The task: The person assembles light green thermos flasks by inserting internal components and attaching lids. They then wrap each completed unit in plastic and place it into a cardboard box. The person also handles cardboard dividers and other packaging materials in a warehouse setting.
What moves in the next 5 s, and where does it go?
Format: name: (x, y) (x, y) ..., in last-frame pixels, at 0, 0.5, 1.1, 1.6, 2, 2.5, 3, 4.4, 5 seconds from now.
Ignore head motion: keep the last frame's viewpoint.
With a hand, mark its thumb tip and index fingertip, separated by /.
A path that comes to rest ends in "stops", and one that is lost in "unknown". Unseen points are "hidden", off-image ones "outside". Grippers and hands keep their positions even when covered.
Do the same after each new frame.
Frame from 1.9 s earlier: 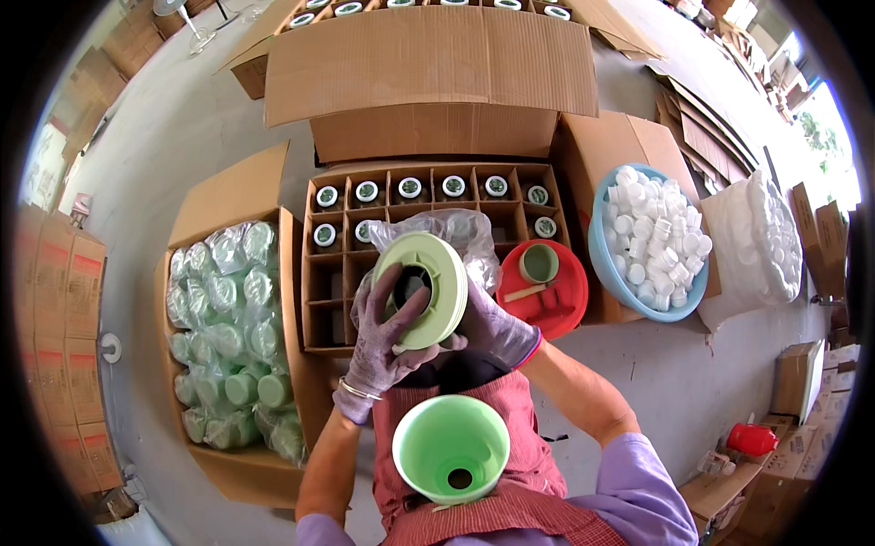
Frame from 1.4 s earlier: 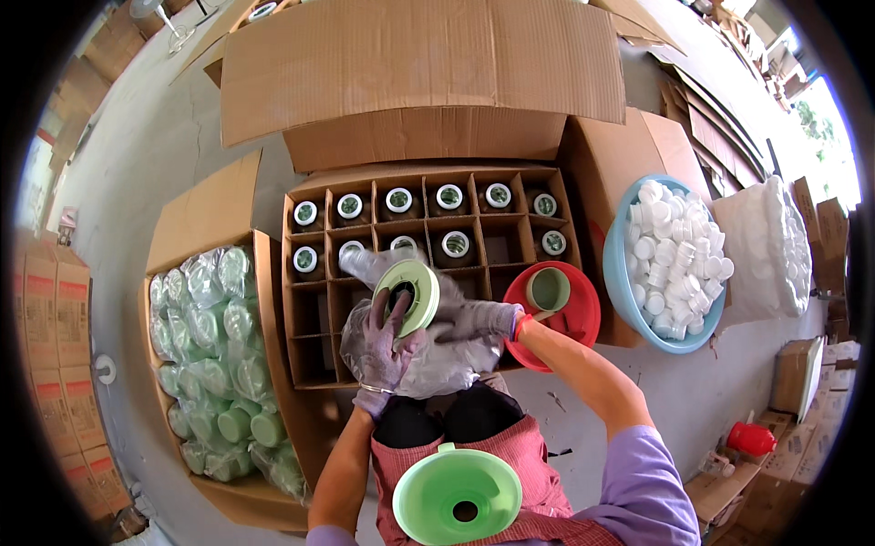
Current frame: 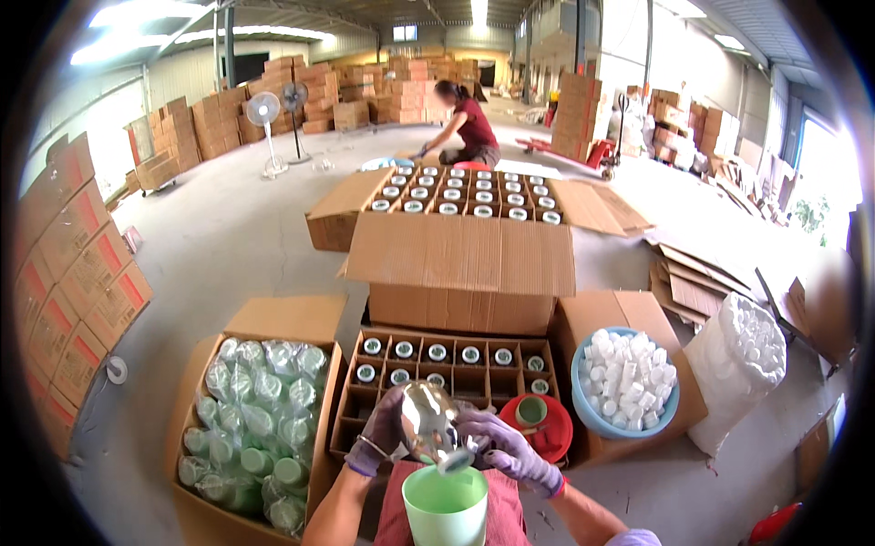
light green thermos body: (446, 509) (422, 512) (384, 515) (389, 505) (412, 482) (445, 524) (439, 519) stops
green thermos base cap with black center: hidden (433, 421) (433, 421) (433, 421) (433, 421) (433, 421) (430, 392) (413, 422) (453, 446)
silvery glass thermos liner: (432, 425) hidden hidden hidden hidden hidden (439, 509) stops
left hand: (397, 392)/(420, 386) (404, 491)/(394, 459) (412, 525)/(402, 487) (407, 506)/(408, 484) (370, 475)/(374, 456) (449, 517)/(431, 509) (418, 446)/(405, 425) (384, 419)/(416, 403) (460, 484)/(460, 439)
right hand: (486, 465)/(464, 426) (481, 524)/(480, 499) (405, 532)/(386, 463) (404, 531)/(402, 464) (456, 537)/(471, 499) (458, 434)/(461, 431) (445, 401)/(447, 381) (443, 435)/(438, 409) (454, 440)/(445, 437)

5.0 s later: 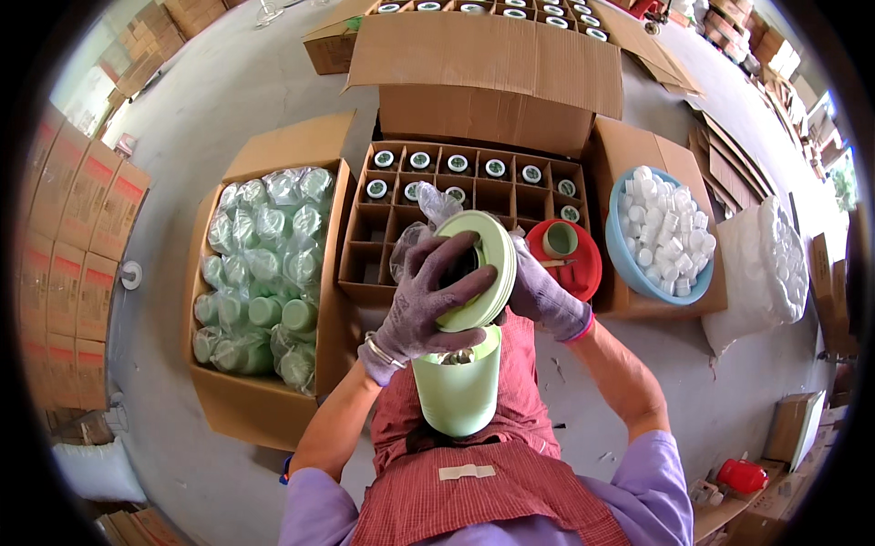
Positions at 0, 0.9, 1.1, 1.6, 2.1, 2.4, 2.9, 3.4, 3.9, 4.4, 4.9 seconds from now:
light green thermos body: (457, 386) (467, 380) (496, 403) (492, 340) (503, 351) (500, 347) (510, 326) (403, 327) (409, 318) (406, 332) (428, 320)
green thermos base cap with black center: (473, 270) (479, 343) (555, 394) (557, 341) (555, 347) (552, 338) (544, 328) (439, 316) (450, 315) (456, 327) (473, 317)
red T-handled tool: (567, 274) (567, 274) (567, 274) (567, 274) (567, 274) (567, 274) (567, 274) (569, 282) (511, 302) (484, 339) (514, 298)
left hand: (480, 325)/(482, 261) (452, 359)/(460, 326) (461, 370)/(462, 363) (463, 347)/(479, 328) (458, 327)/(473, 313) (456, 320)/(469, 305) (441, 308)/(447, 300) (334, 312)/(328, 302) (386, 300)/(391, 291) (390, 285)/(397, 298) (354, 293)/(351, 274)
right hand: (475, 263)/(462, 258) (479, 345)/(465, 317) (551, 388)/(569, 364) (539, 328)/(535, 309) (547, 317)/(543, 282) (542, 321)/(541, 286) (540, 322)/(524, 284) (556, 288)/(558, 284) (504, 318)/(492, 311) (480, 339)/(472, 322) (506, 289)/(499, 299)

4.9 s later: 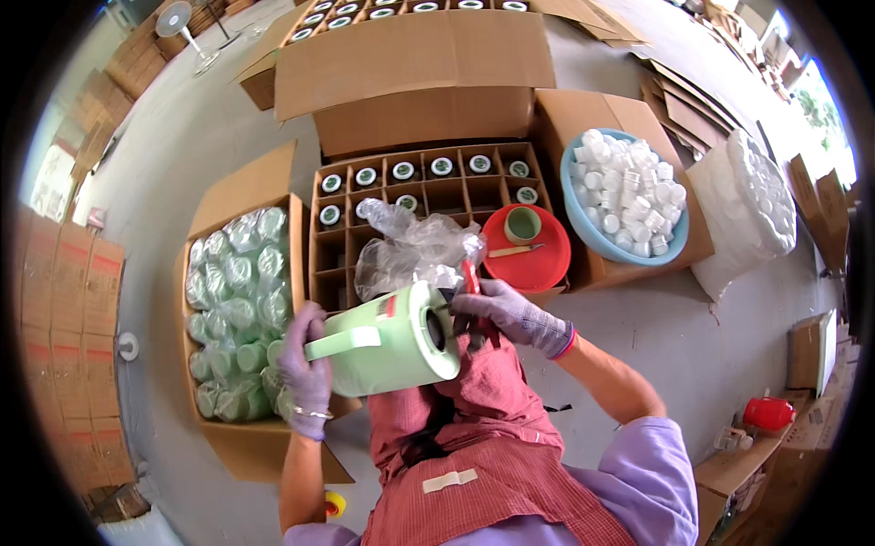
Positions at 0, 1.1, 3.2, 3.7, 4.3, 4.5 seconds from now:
light green thermos body: (383, 344) (341, 308) (402, 382) (445, 405) (437, 397) (437, 397)
green thermos base cap with black center: (435, 329) hidden (389, 444) hidden hidden hidden
light green cup lid: (522, 224) (522, 224) (430, 284) (435, 350) (417, 347) (417, 347)
red T-handled tool: (474, 300) (532, 263) hidden hidden hidden hidden
clear plastic bag: (410, 259) (410, 259) (410, 259) (410, 259) (389, 268) (363, 245)
bunch of clear plastic bags: (417, 229) (417, 229) (417, 229) (417, 229) (417, 229) (388, 202)
left hand: (314, 329)/(309, 310) (331, 354)/(349, 342) (353, 353)/(344, 326) (397, 431)/(402, 407) (348, 258)/(347, 260) (374, 281)/(373, 266)
right hand: (464, 293)/(460, 304) (548, 247)/(563, 219) (406, 252)/(393, 274) (430, 332)/(432, 319) (417, 280)/(417, 271) (373, 285)/(368, 270)

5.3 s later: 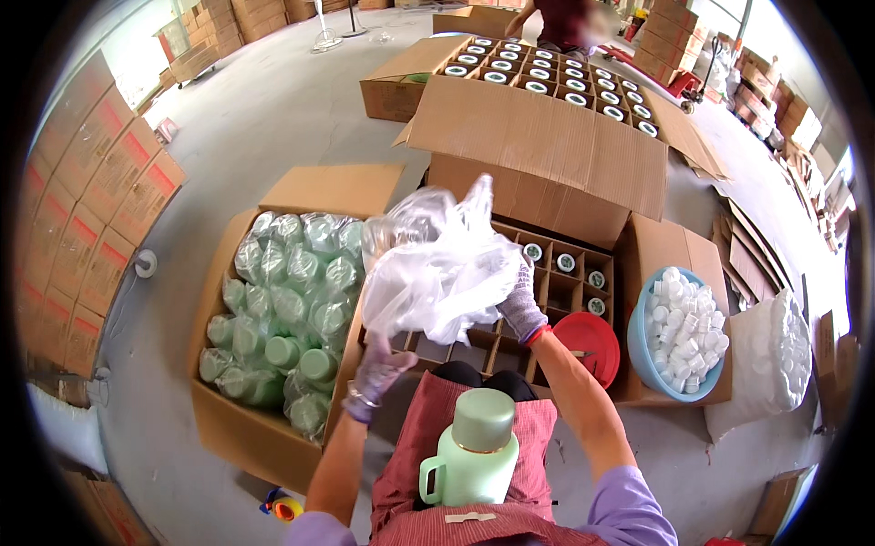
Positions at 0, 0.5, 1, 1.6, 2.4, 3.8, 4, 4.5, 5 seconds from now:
clear plastic bag: (435, 277) (437, 250) (410, 237) (407, 291) (388, 290) (354, 299) (380, 303) (446, 276) (478, 313)
bunch of clear plastic bags: (458, 225) (462, 303) (474, 316) (496, 300) (517, 300) (517, 296) (485, 300) stops
left hand: (419, 358)/(381, 296) (397, 273)/(404, 275) (356, 261)/(325, 241) (459, 306)/(460, 286) (357, 264)/(355, 267) (353, 294)/(359, 274) (344, 271)/(377, 267) (404, 324)/(390, 294) (452, 339)/(452, 321)
right hand: (478, 271)/(481, 264) (466, 302)/(483, 259) (479, 274)/(475, 260) (476, 323)/(480, 269) (455, 309)/(467, 246) (470, 307)/(466, 269) (448, 352)/(451, 267) (509, 262)/(501, 259) (513, 311)/(536, 279)

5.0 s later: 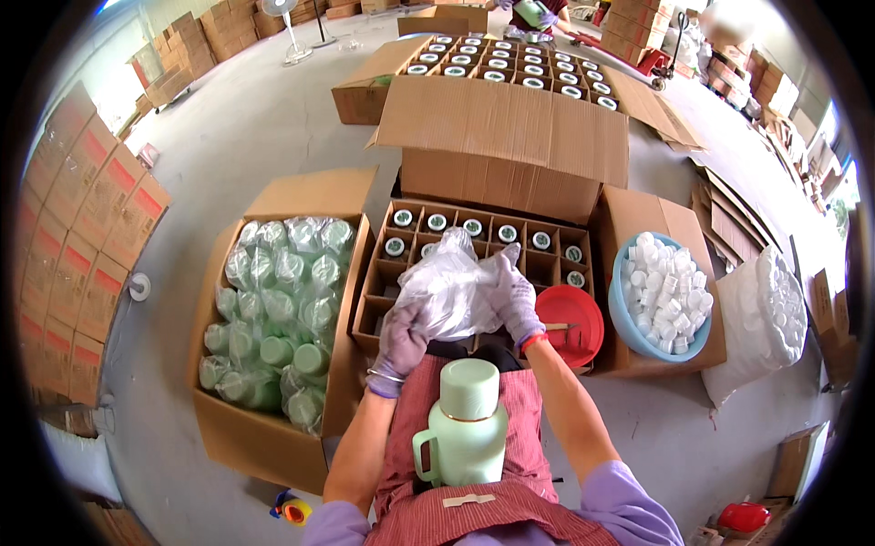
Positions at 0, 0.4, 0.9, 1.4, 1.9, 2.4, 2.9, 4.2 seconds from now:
light green thermos body: (465, 440) (465, 440) (468, 430) (259, 394) (279, 389) (268, 396) stops
light green cup lid: (469, 389) (469, 389) (471, 381) (307, 367) (278, 377) (268, 398) (268, 398) hidden
clear plastic bag: (451, 289) (459, 385) (474, 411) (264, 394) (278, 384) (268, 395) stops
light green thermos body: (310, 375) (310, 375) (310, 375) (310, 375) (310, 375) (325, 375) (314, 356) (484, 410)
light green cup lid: (310, 359) (310, 359) (310, 359) (310, 359) (310, 359) (322, 365) (307, 339) (559, 324)
left hand: (428, 316)/(426, 299) (404, 441)/(416, 433) (424, 446)/(422, 427) (270, 433)/(270, 424) (264, 407)/(261, 395) (339, 382)/(341, 385) (329, 370)/(321, 369) (491, 384)/(481, 352)
right hand: (488, 289)/(506, 256) (516, 431)/(516, 418) (514, 482)/(513, 474) (388, 418)/(368, 408) (399, 382)/(389, 371) (382, 385)/(372, 374) (396, 382)/(388, 372) (563, 323)/(573, 316)

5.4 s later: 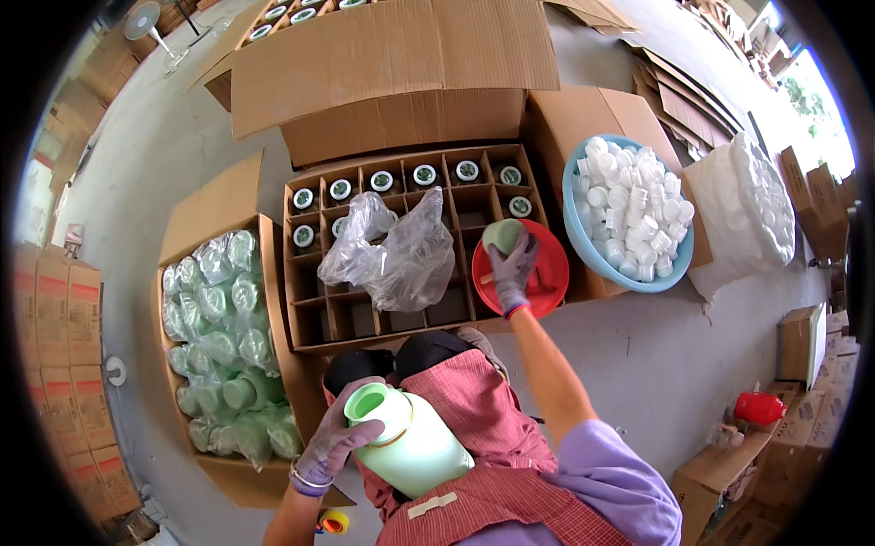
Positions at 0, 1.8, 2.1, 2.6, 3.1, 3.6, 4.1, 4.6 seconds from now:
light green thermos body: (407, 437) (242, 444) (224, 443) (235, 461) (252, 461) (272, 485) (290, 435) (281, 408)
light green cup lid: (503, 238) (505, 289) stops
small knife with pale handle: (487, 278) (404, 428) (397, 431) (380, 442) (361, 477) (357, 498) (382, 456) (369, 452)
left hand: (383, 430)/(378, 384) (354, 419)/(341, 403) (336, 417)/(331, 414) (346, 423)/(315, 411) (347, 422)/(299, 413) (348, 403)/(267, 426) (360, 384)/(274, 375) (360, 381)/(302, 366)
right hand: (480, 250)/(511, 226) (449, 427)/(410, 393) (444, 435)/(410, 393) (408, 444)/(388, 413) (393, 481)/(389, 485) (369, 473)/(322, 487) (411, 460)/(379, 430) (389, 459)/(365, 425)

